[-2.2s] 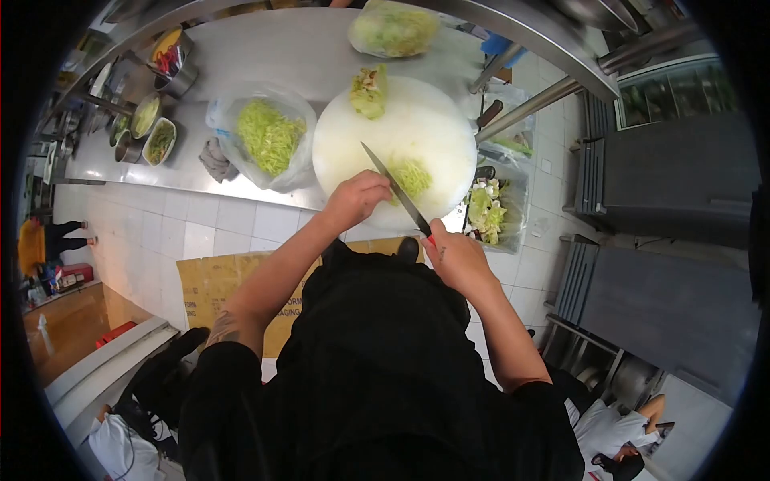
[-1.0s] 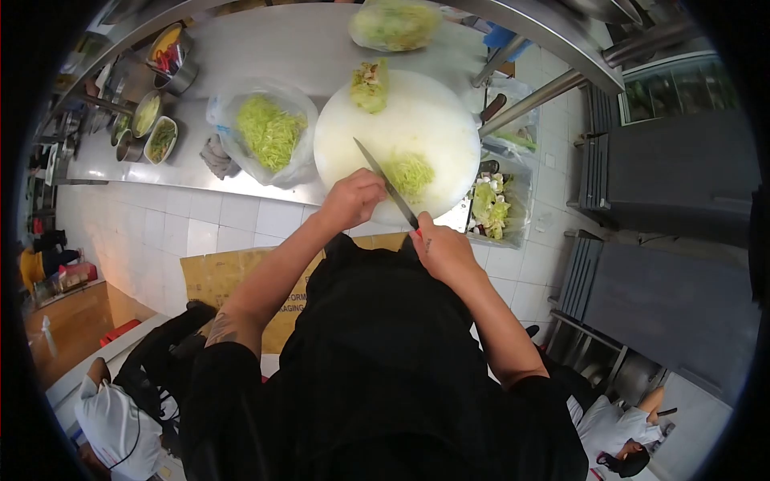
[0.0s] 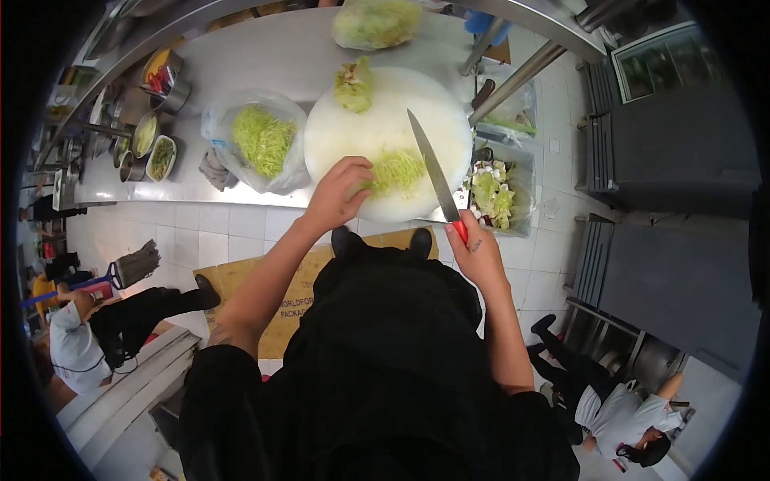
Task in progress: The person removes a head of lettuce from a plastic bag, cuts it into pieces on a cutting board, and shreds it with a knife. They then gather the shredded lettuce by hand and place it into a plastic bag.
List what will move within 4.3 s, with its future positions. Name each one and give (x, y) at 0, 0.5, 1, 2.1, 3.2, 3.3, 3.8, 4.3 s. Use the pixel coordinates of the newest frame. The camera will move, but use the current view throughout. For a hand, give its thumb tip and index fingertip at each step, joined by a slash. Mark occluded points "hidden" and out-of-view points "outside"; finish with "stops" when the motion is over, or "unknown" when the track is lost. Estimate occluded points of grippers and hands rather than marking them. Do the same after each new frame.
red-handled kitchen knife: (439, 184) (412, 194) (508, 239) (392, 218) (463, 176) (459, 164) (435, 160) (435, 189)
small pile of shredded lettuce: (395, 173) (397, 171) (402, 174) (263, 135) hidden hidden hidden hidden
chunk of lettuce: (354, 85) (354, 85) (354, 85) (354, 85) (352, 86) (354, 82) (385, 156) (384, 157)
left hand: (367, 192)/(373, 180) (382, 209)/(388, 192) (399, 202)/(405, 156) (267, 122)/(243, 111) (367, 105)/(329, 87) (371, 97)/(335, 81) (383, 163)/(371, 136) (382, 167)/(368, 145)
right hand: (448, 229)/(456, 223) (437, 238)/(450, 220) (528, 296)/(544, 282) (425, 266)/(422, 247) (481, 228)/(485, 218) (468, 216)/(473, 207) (447, 208)/(455, 201) (458, 235)/(465, 228)

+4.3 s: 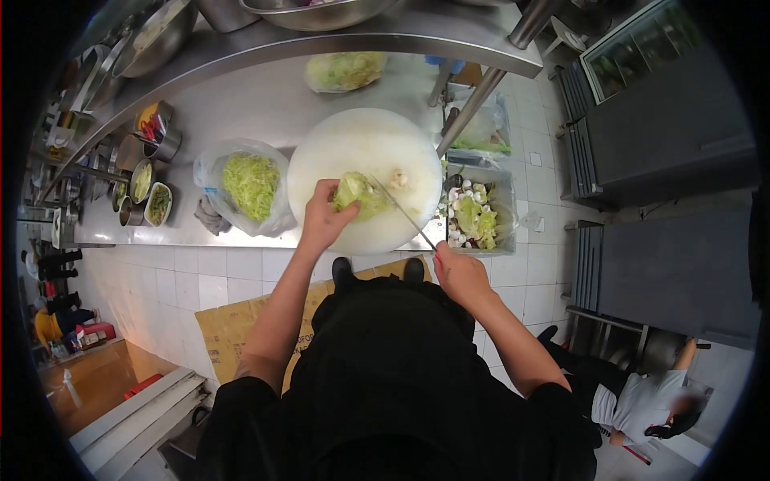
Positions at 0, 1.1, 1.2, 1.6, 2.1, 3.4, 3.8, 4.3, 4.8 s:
red-handled kitchen knife: (409, 220) (373, 175) (366, 174) (398, 226) (462, 227) (359, 194) (393, 214) (410, 194) (405, 207)
chunk of lettuce: (360, 195) (362, 194) (361, 194) (344, 198) (316, 190) (350, 200) (351, 198) (353, 200) (295, 197)
left hand: (357, 205)/(343, 186) (356, 192)/(346, 179) (356, 194)/(344, 181) (335, 205)/(330, 189) (300, 199)/(295, 176) (354, 215)/(349, 204) (355, 209)/(347, 194) (353, 209)/(334, 184) (297, 204)/(280, 186)
right hand: (435, 260)/(441, 253) (394, 220)/(402, 215) (386, 213)/(394, 208) (424, 268)/(430, 262) (457, 258)/(465, 251) (392, 234)/(398, 228) (424, 259)/(427, 249) (420, 239)/(428, 235) (417, 250)/(423, 243)

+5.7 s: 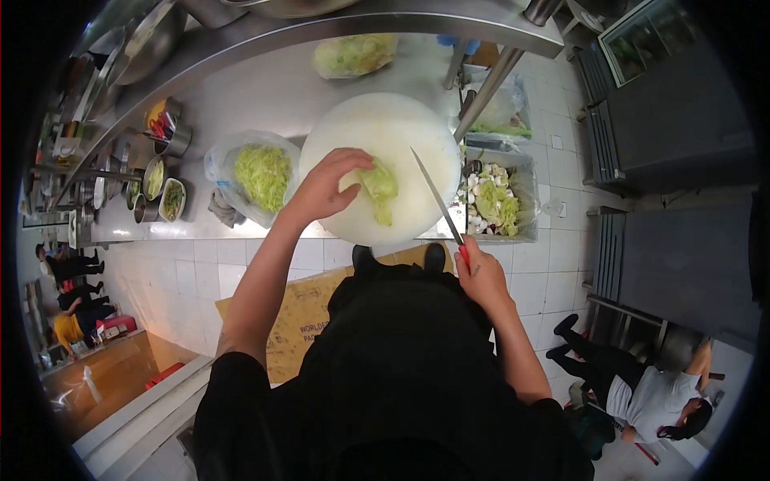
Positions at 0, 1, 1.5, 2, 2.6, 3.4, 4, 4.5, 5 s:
red-handled kitchen knife: (442, 207) (444, 207) (444, 206) (452, 209) (457, 205) (445, 207) (429, 195) (430, 195) (400, 198)
left hand: (355, 189)/(369, 170) (372, 181)/(370, 179) (405, 197)/(415, 182) (460, 214)/(477, 190) (397, 143)/(392, 130) (351, 184)/(361, 172) (371, 185)/(362, 173) (373, 193)/(374, 176) (378, 195)/(366, 191)
right hand: (458, 257)/(463, 241) (455, 257)/(461, 245) (456, 256)/(462, 243) (463, 257)/(468, 243) (463, 253)/(467, 243) (458, 252)/(462, 241) (447, 240)/(452, 232) (447, 239)/(453, 235) (430, 243)/(433, 237)

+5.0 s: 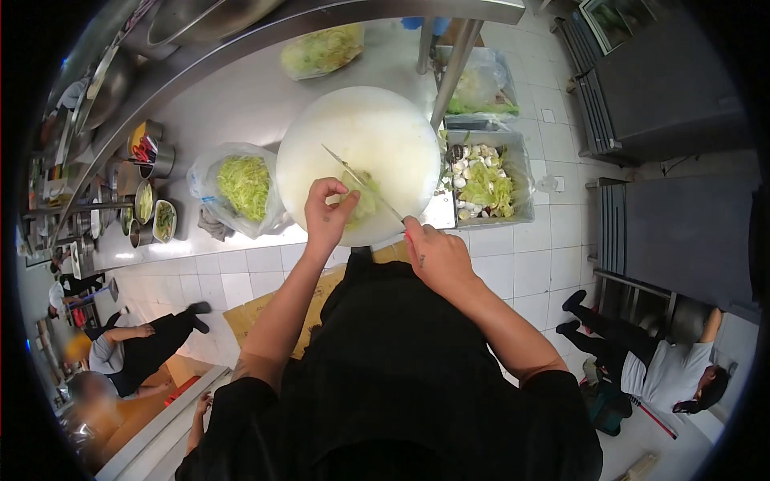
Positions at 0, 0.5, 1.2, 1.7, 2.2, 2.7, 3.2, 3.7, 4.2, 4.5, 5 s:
red-handled kitchen knife: (375, 196) (433, 194) (375, 195) (395, 197) (403, 196) (436, 202) (443, 197) (421, 192) (433, 198) (389, 188) (383, 187)
left hand: (355, 194)/(343, 192) (344, 202)/(330, 194) (359, 200)/(346, 187) (359, 201)/(352, 188) (363, 206)/(355, 181) (359, 186)/(330, 160) (396, 185)/(388, 135) (366, 154)/(356, 123) (353, 200)/(358, 189) (353, 195)/(362, 183) (347, 197)/(360, 184)
right hand: (412, 240)/(415, 232) (448, 249)/(454, 242) (416, 239)/(416, 227) (433, 237)/(435, 229) (435, 240)/(442, 236) (453, 256)/(460, 245) (455, 251)/(462, 242) (441, 240)/(448, 229) (453, 249)/(459, 243) (422, 229)/(429, 224) (419, 228)/(425, 219)

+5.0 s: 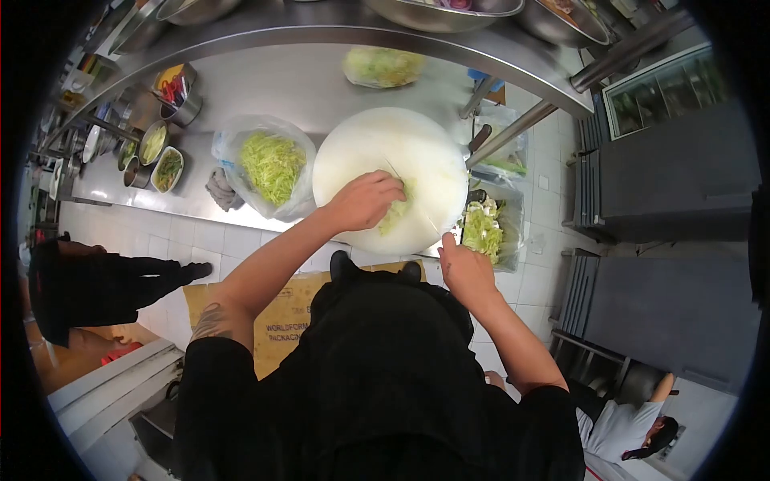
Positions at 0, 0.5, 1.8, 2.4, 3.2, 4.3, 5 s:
chunk of lettuce: (392, 204) (394, 204) (397, 201) (398, 200) (398, 199) (409, 205) (410, 202)
right hand: (442, 251)/(448, 245) (436, 234)/(445, 231) (433, 241)/(443, 237) (425, 235)/(435, 230) (425, 239)/(434, 233) (435, 246)/(444, 244) (443, 251)/(451, 247)

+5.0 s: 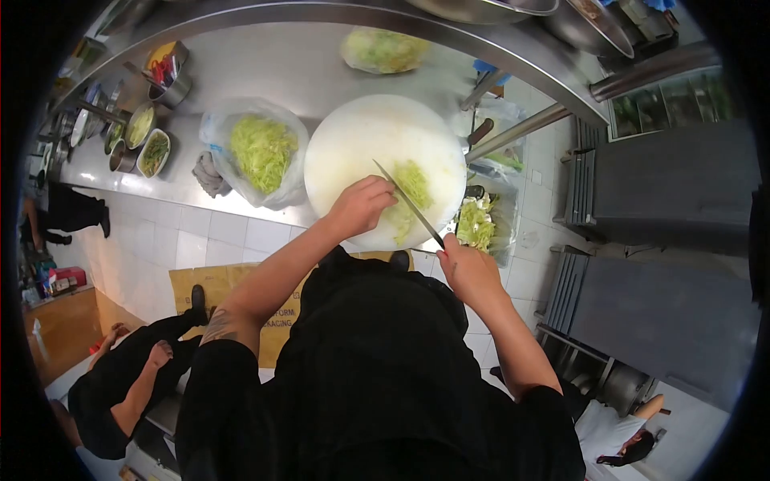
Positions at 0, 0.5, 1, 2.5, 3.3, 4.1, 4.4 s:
red-handled kitchen knife: (416, 212) (400, 195) (403, 190) (396, 194) (399, 203) (393, 200) (392, 201)
left hand: (383, 204)/(395, 200) (381, 204)/(392, 202) (377, 197)/(387, 195) (375, 197)/(381, 197) (374, 197)/(382, 197) (367, 198)/(376, 197) (366, 198)/(375, 198)
right hand: (439, 249)/(448, 246) (417, 234)/(427, 230) (422, 227)/(432, 224) (414, 233)/(426, 228) stops

